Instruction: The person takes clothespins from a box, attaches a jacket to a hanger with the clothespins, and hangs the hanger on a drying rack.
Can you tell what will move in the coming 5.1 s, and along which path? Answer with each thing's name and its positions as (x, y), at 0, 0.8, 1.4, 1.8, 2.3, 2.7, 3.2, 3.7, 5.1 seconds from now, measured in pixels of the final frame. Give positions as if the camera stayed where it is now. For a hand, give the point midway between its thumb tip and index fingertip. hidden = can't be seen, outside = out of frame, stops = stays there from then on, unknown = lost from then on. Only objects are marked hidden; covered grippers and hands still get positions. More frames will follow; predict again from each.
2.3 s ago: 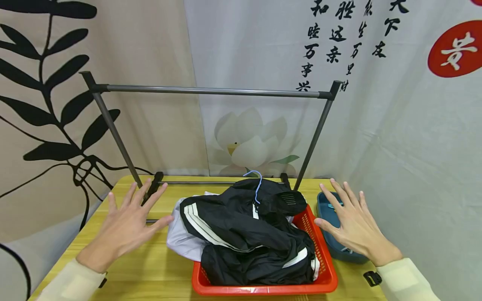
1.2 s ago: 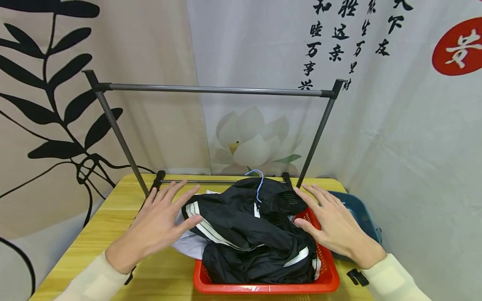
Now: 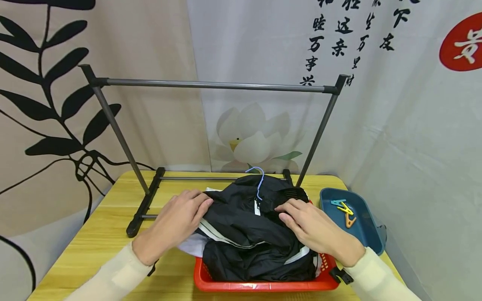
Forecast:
left hand: (208, 203) (204, 203) (193, 205) (192, 196) (184, 186) (197, 183) (213, 189) (215, 192) (220, 185)
right hand: (274, 214) (275, 215) (269, 216) (271, 205) (282, 204) (288, 204) (285, 206) (285, 208) (287, 210)

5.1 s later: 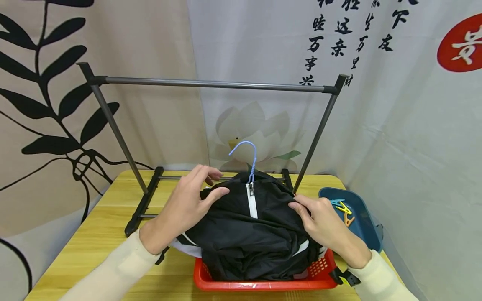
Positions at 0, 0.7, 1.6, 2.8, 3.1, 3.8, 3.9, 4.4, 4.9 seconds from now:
black jacket on a blue hanger: (252, 227) (254, 226) (257, 215) (258, 215) (258, 213) (256, 217) stops
left hand: (220, 184) (199, 196) (225, 236) (196, 174) (194, 180) (203, 189) (202, 190) (199, 194) (198, 196)
right hand: (287, 209) (292, 201) (304, 186) (311, 184) (311, 185) (307, 186) stops

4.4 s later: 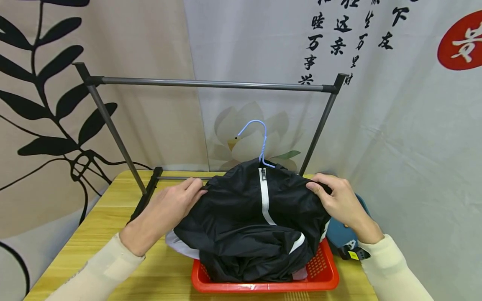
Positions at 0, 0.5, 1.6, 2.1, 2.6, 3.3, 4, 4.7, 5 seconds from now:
left hand: (196, 195) (195, 197) (190, 198) stops
right hand: (302, 186) (302, 185) (325, 182) (330, 189) (332, 197) (331, 204) (332, 206) (334, 208) (334, 210)

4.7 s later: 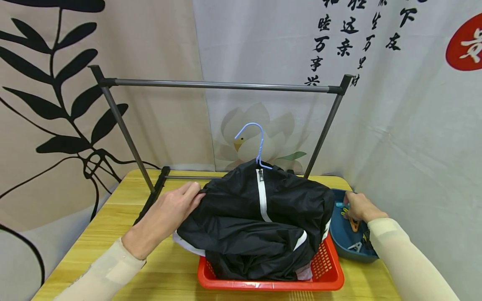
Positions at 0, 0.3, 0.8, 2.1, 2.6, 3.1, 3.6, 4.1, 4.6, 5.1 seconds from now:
yellow clothespin: (346, 212) (346, 214) (346, 210) (346, 200) (348, 187) (345, 180) (326, 180) (310, 180) (288, 182) (268, 184)
right hand: (340, 210) (340, 212) (340, 209) (338, 197) (341, 182) (338, 176) (322, 179) (307, 181) (285, 184) (264, 185)

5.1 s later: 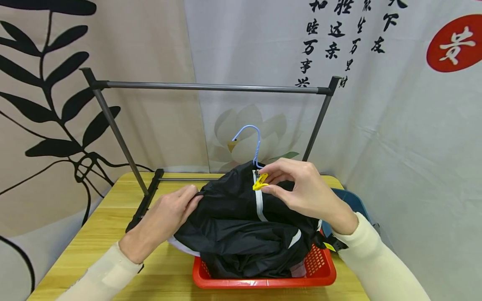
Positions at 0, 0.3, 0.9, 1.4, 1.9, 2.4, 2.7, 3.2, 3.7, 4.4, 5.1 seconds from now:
yellow clothespin: (261, 182) (251, 180) (229, 176) (219, 177) (213, 184) (208, 188) (208, 186) (206, 183) (202, 186) stops
right hand: (257, 184) (245, 182) (223, 177) (213, 175) (207, 179) (202, 182) (199, 183) (200, 183) (217, 183) (251, 177) (291, 171)

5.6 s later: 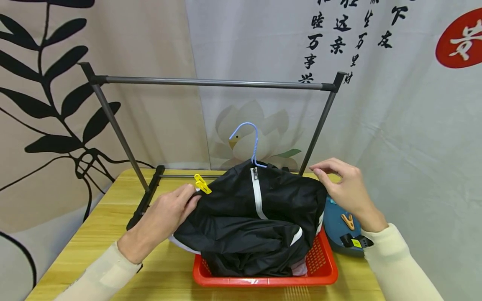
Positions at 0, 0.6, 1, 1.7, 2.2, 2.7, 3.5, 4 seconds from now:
right hand: (308, 171) (321, 173) (326, 177) (329, 189) (331, 195) (332, 202) stops

